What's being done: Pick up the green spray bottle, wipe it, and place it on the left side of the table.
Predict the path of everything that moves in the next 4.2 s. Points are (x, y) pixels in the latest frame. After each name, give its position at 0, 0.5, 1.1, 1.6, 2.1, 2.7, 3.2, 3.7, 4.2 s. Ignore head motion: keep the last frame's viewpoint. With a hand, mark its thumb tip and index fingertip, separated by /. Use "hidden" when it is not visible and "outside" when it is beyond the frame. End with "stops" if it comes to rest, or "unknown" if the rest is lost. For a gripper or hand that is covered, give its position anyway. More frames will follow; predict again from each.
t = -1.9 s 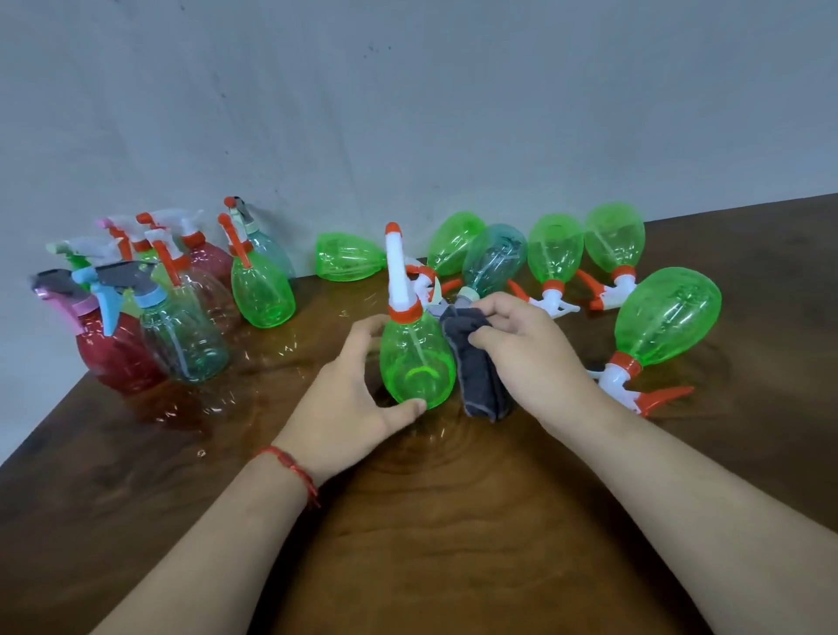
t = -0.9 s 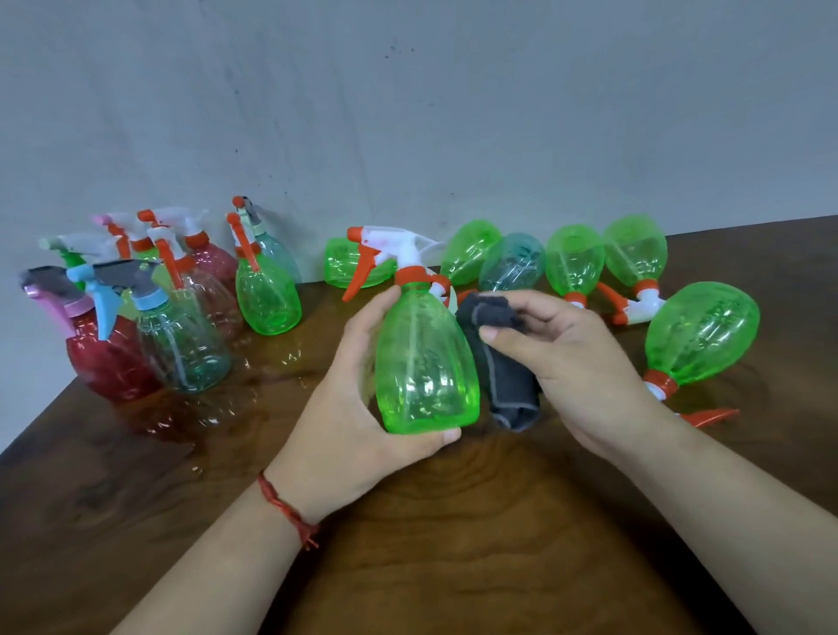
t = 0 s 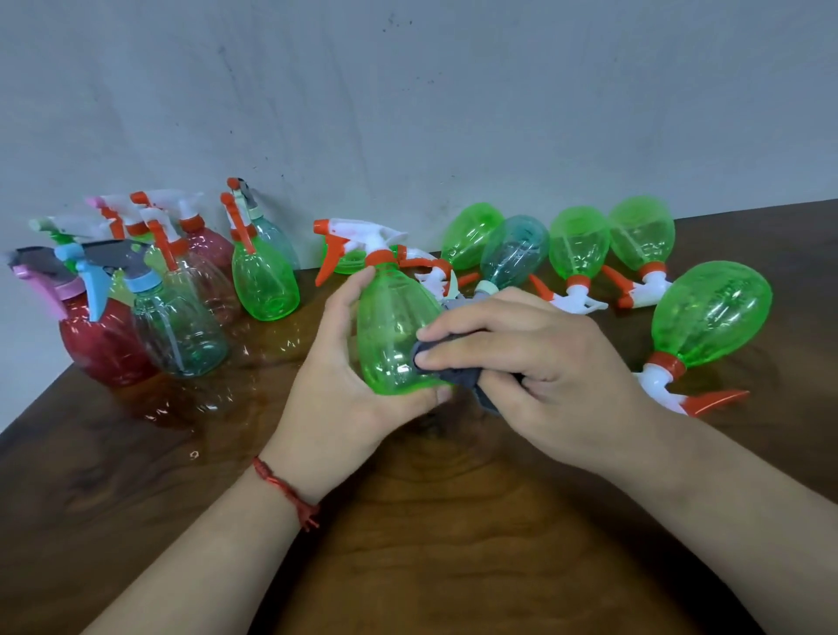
green spray bottle with white and orange trigger: (398, 317) (428, 342) (385, 315) (454, 357) (380, 313) (402, 324) (451, 360) (444, 367) (388, 326)
dark grey cloth: (461, 373) (491, 340) (471, 386) (505, 310) (474, 377) (478, 374) (499, 331) (494, 342) (469, 382)
left hand: (454, 394)/(381, 269) (461, 414)/(410, 281) (444, 389)/(369, 269) (478, 451)/(442, 300) (437, 377)/(359, 268) (454, 404)/(389, 280) (481, 449)/(444, 303) (472, 455)/(439, 305) (443, 395)/(380, 276)
right hand: (477, 347)/(428, 351) (486, 324)/(452, 297) (475, 357)/(428, 356) (487, 299)/(477, 272) (479, 346)/(435, 343) (490, 351)/(438, 351) (511, 318)/(471, 299) (479, 326)/(459, 308) (481, 360)/(430, 350)

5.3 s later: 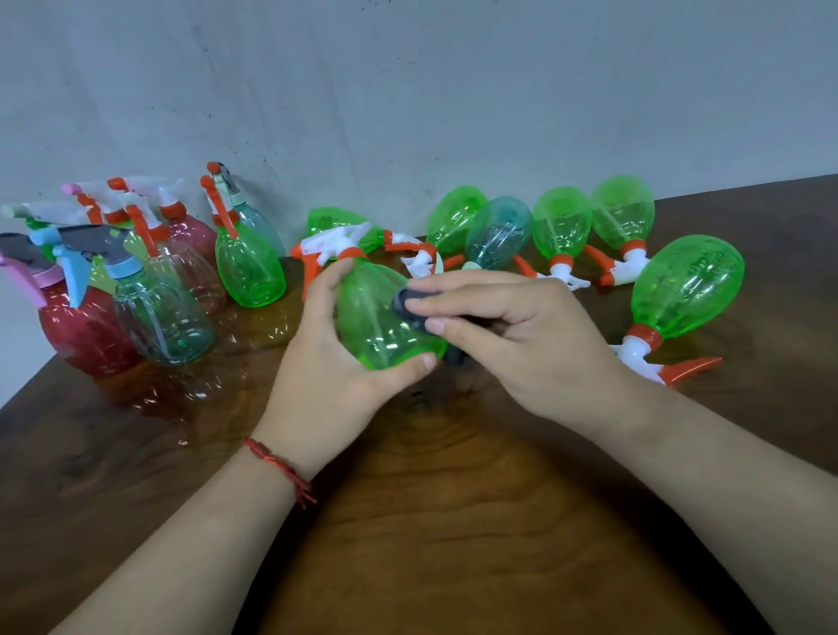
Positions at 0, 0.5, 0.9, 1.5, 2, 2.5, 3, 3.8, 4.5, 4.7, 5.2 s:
green spray bottle with white and orange trigger: (375, 304) (420, 326) (432, 335) (379, 312) (439, 331) (366, 297) (443, 341) (376, 302) (436, 316) (429, 311) (440, 347)
dark grey cloth: (432, 318) (477, 318) (481, 309) (446, 322) (488, 303) (451, 338) (492, 313) (459, 332) (493, 295) (467, 253) (468, 300)
left hand: (440, 365)/(365, 260) (453, 402)/(410, 269) (470, 417)/(427, 275) (438, 355)/(368, 268) (464, 411)/(416, 279) (422, 342)/(350, 253) (473, 424)/(433, 282) (442, 359)/(364, 259) (468, 413)/(414, 263) (470, 387)/(407, 255) (462, 434)/(436, 283)
right hand: (439, 320)/(419, 298) (461, 287)/(440, 267) (466, 284)/(444, 268) (444, 319)/(416, 304) (471, 271)/(452, 249) (447, 315)/(425, 297) (471, 279)/(456, 259) (447, 313)/(424, 296) (473, 264)/(466, 235) (474, 270)/(463, 242) (465, 284)/(447, 273)

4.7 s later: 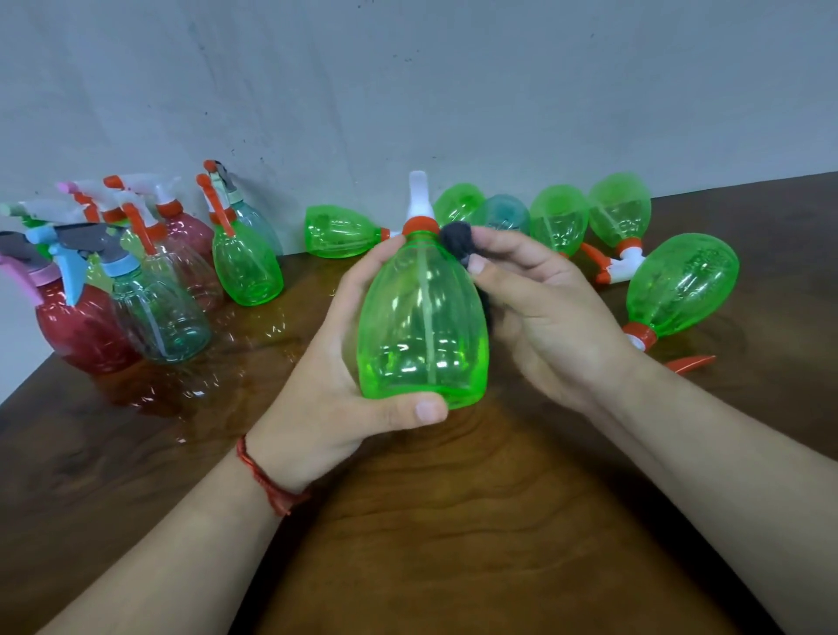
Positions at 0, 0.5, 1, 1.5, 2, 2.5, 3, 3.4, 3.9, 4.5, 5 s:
green spray bottle with white and orange trigger: (423, 309) (435, 345) (430, 329) (427, 324) (362, 283) (430, 312) (431, 334) (364, 295) (412, 322) (365, 295) (442, 322)
dark grey cloth: (462, 251) (462, 298) (470, 259) (470, 284) (430, 324) (480, 274) (473, 296) (435, 332) (464, 313) (449, 334) (483, 292)
left hand: (463, 384)/(402, 253) (456, 431)/(431, 281) (437, 432)/(420, 274) (453, 415)/(413, 266) (420, 341)/(342, 236) (452, 397)/(409, 263) (463, 413)/(420, 268) (425, 358)/(352, 247) (450, 400)/(402, 265) (425, 350)/(348, 250) (464, 404)/(413, 273)
right hand: (469, 268)/(458, 241) (460, 282)/(442, 271) (465, 276)/(464, 257) (471, 272)/(454, 251) (444, 311)/(420, 304) (477, 260)/(462, 234) (465, 274)/(446, 254) (442, 320)/(417, 316) (457, 292)/(432, 281) (446, 310)/(424, 294) (472, 273)/(455, 253)

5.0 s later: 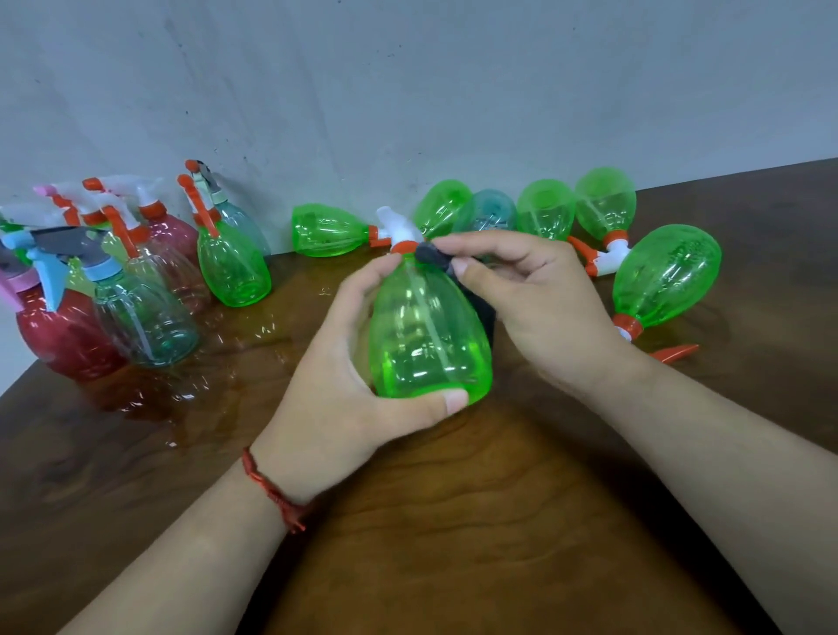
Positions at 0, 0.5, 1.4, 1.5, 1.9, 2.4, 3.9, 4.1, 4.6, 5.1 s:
green spray bottle with white and orange trigger: (427, 319) (416, 340) (363, 295) (336, 285) (397, 301) (411, 326) (412, 335) (406, 326) (348, 292) (411, 312)
dark grey cloth: (467, 288) (458, 306) (443, 327) (430, 340) (448, 283) (456, 290) (451, 290) (448, 292) (430, 331) (453, 283)
left hand: (450, 400)/(397, 271) (447, 424)/(415, 282) (420, 367)/(350, 242) (410, 354)/(331, 237) (442, 394)/(379, 250) (439, 415)/(403, 264) (440, 423)/(401, 275) (442, 413)/(397, 269) (415, 351)/(335, 246) (441, 400)/(392, 258)
right hand: (457, 269)/(439, 250) (448, 287)/(428, 271) (436, 298)/(424, 274) (428, 311)/(412, 291) (443, 283)/(437, 263) (453, 273)/(437, 256) (454, 282)/(437, 272) (451, 284)/(429, 277) (435, 309)/(397, 306) (459, 273)/(432, 246)

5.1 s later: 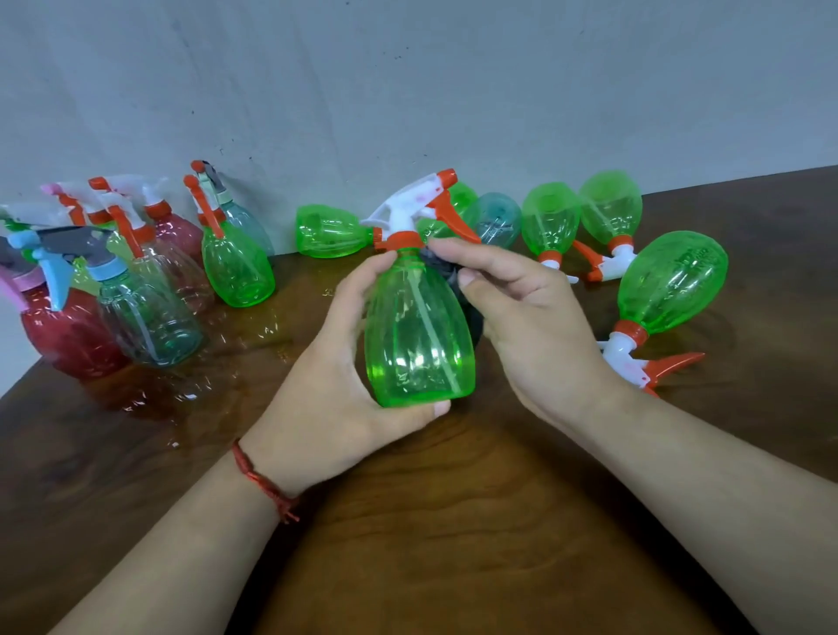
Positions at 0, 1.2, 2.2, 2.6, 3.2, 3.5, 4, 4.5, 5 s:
green spray bottle with white and orange trigger: (416, 317) (412, 316) (414, 309) (426, 316) (407, 320) (340, 293) (418, 314) (378, 298) (404, 305)
dark grey cloth: (458, 288) (444, 276) (449, 260) (459, 257) (446, 287) (422, 342) (458, 268) (445, 313) (453, 270)
left hand: (445, 406)/(398, 262) (450, 397)/(392, 260) (447, 387)/(387, 259) (455, 404)/(405, 262) (444, 402)/(392, 266) (406, 346)/(324, 243) (448, 399)/(398, 257) (428, 365)/(364, 246) (437, 376)/(382, 256)
right hand: (465, 278)/(438, 250) (454, 285)/(424, 257) (457, 278)/(437, 246) (461, 277)/(442, 242) (451, 292)/(431, 263) (429, 328)/(402, 308) (459, 275)/(441, 242) (446, 297)/(428, 271) (454, 282)/(440, 248)

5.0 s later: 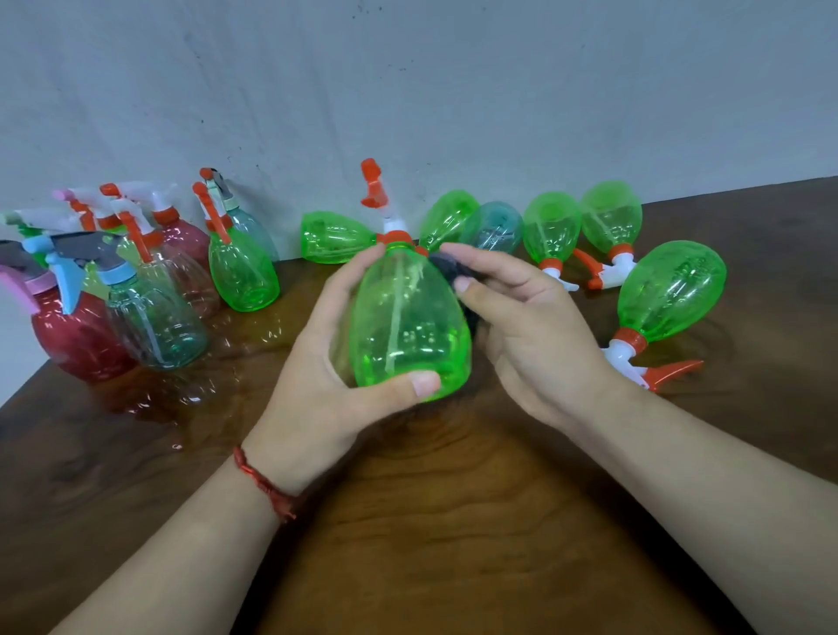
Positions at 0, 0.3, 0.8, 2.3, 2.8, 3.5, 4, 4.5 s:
green spray bottle with white and orange trigger: (407, 312) (412, 319) (346, 293) (340, 302) (348, 299) (346, 293) (364, 306) (427, 330)
dark grey cloth: (456, 278) (449, 277) (426, 346) (384, 381) (418, 364) (432, 344) (448, 338) (511, 258)
left hand: (439, 381)/(386, 263) (437, 384)/(381, 269) (386, 308)/(331, 243) (348, 273)/(318, 264) (326, 276)/(311, 262) (388, 299)/(302, 256) (402, 328)/(349, 245) (460, 387)/(434, 268)
right hand: (456, 289)/(443, 256) (453, 293)/(436, 263) (434, 317)/(422, 286) (390, 364)/(363, 359) (429, 323)/(424, 300) (426, 322)/(424, 295) (441, 303)/(449, 272) (499, 236)/(489, 212)

